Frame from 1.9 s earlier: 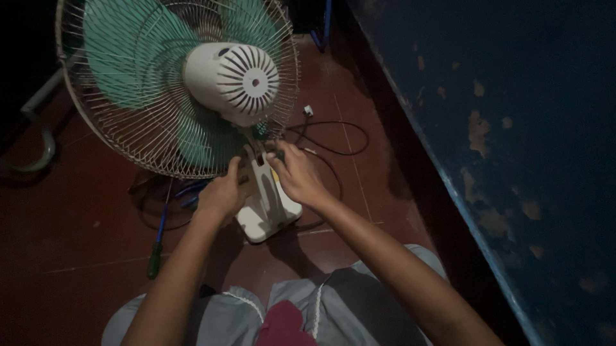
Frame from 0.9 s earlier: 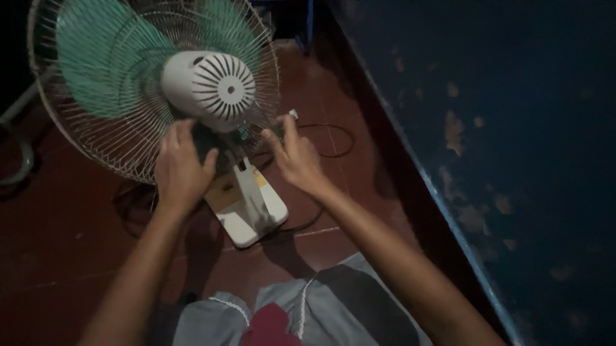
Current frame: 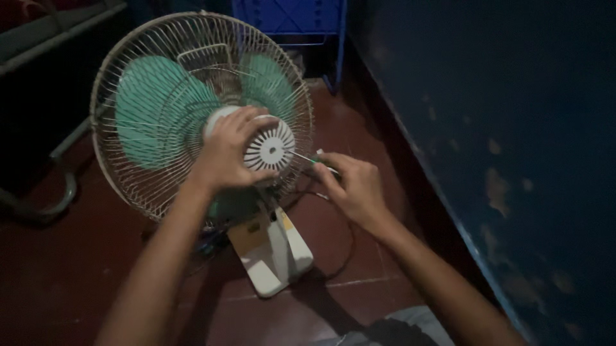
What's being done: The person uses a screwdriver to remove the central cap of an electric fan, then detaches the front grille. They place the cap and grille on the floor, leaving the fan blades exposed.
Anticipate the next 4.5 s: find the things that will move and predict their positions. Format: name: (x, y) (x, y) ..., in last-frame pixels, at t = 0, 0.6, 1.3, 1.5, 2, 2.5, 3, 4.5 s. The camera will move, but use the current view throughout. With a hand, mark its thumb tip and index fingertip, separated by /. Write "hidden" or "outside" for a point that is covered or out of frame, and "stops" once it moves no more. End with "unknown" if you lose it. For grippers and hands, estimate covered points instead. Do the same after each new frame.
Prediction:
green-handled screwdriver: (317, 161) (301, 155) (299, 155) (300, 154) (298, 154) (295, 156) (297, 152) (295, 149)
left hand: (278, 179)/(273, 123) (279, 163)/(273, 122) (278, 162)/(274, 122) (280, 163)/(274, 123) (271, 156)/(270, 116) (267, 122)/(273, 113) (268, 119)/(275, 110) (275, 119)/(275, 111)
right hand: (316, 164)/(317, 156) (302, 164)/(302, 151) (302, 161)/(299, 151) (298, 162)/(302, 151) (306, 164)/(300, 149) (308, 156)/(318, 151) (295, 158)/(318, 161) (307, 151)/(319, 148)

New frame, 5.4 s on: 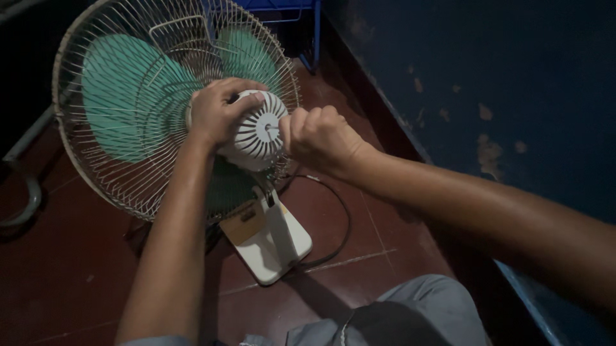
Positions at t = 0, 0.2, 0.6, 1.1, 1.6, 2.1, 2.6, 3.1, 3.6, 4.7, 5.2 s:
green-handled screwdriver: (284, 130) (284, 129) (286, 128) (290, 132) (290, 133) (283, 134) (284, 132) (286, 136) (283, 141) (292, 141) (292, 140)
right hand: (302, 127)/(312, 129) (293, 127)/(309, 128) (299, 129)/(306, 126) (295, 142)/(297, 140) (279, 124)/(289, 148) (280, 135)/(296, 143) (299, 142)/(309, 132) (281, 141)/(292, 143) (296, 150)/(296, 145) (287, 143)/(294, 141) (286, 142)/(295, 140)

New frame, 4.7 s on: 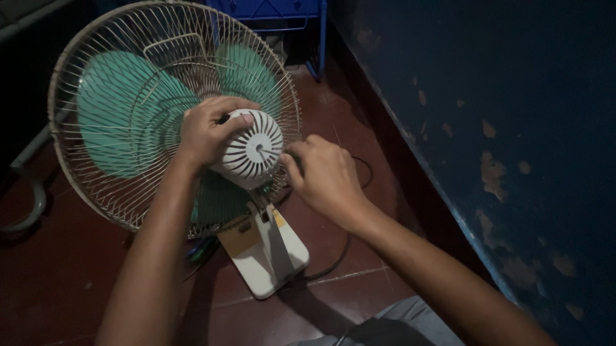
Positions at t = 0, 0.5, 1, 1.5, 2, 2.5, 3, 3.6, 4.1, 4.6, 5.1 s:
right hand: (282, 158)/(290, 155) (281, 157)/(290, 155) (281, 158)/(297, 162) (282, 152)/(298, 163) (274, 162)/(294, 165) (290, 166)/(292, 168) (284, 165)/(299, 163) (288, 155)/(295, 161) stops

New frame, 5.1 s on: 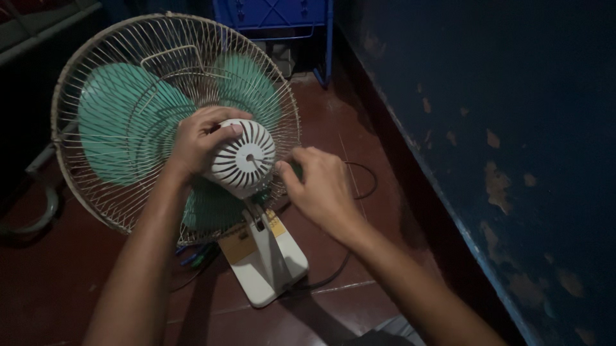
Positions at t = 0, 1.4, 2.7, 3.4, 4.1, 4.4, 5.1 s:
green-handled screwdriver: (287, 166) (288, 158) (273, 164) (282, 170) (285, 165) (284, 163) (276, 161)
right hand: (281, 167)/(290, 170) (285, 162)/(292, 158) (271, 174)/(274, 164) (282, 177)/(282, 167) (278, 164)/(281, 161) (276, 163)/(280, 161) (286, 174)/(284, 153)

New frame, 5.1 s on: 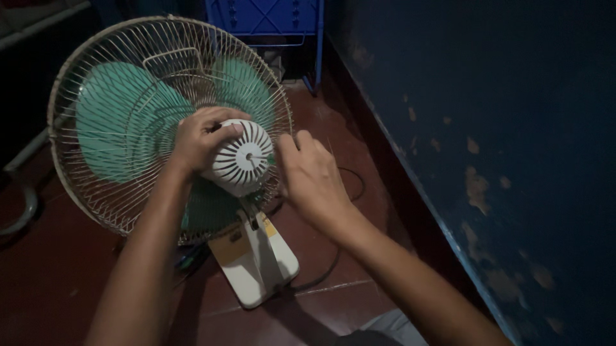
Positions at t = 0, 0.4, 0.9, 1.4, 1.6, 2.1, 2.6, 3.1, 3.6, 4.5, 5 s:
right hand: (284, 172)/(283, 152) (276, 162)/(274, 145) (281, 150)/(285, 130) (283, 162)/(289, 150) (287, 170)/(288, 161) (286, 172)/(288, 152) (290, 176)/(290, 162) (293, 179)/(286, 163) (298, 171)/(297, 160) (282, 180)/(285, 172) (298, 180)/(289, 168)

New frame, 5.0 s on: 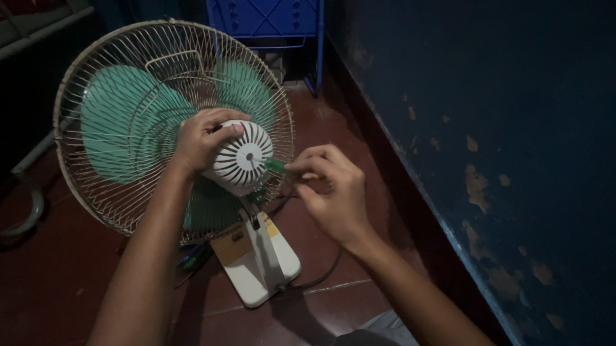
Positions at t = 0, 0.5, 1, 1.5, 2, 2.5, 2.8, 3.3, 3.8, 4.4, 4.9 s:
green-handled screwdriver: (275, 165) (273, 166) (273, 167) (274, 169) (286, 160) (275, 164) (274, 161) (274, 163) (273, 164) (273, 168) (288, 161)
right hand: (298, 180)/(289, 168) (284, 177)/(283, 160) (282, 180)/(282, 169) (299, 191)/(290, 186) (302, 167)/(300, 155) (292, 174)/(289, 162) (292, 167)/(287, 157) (294, 175)/(288, 162) (294, 183)/(285, 171) (288, 184)/(286, 177) (306, 168)/(305, 158)

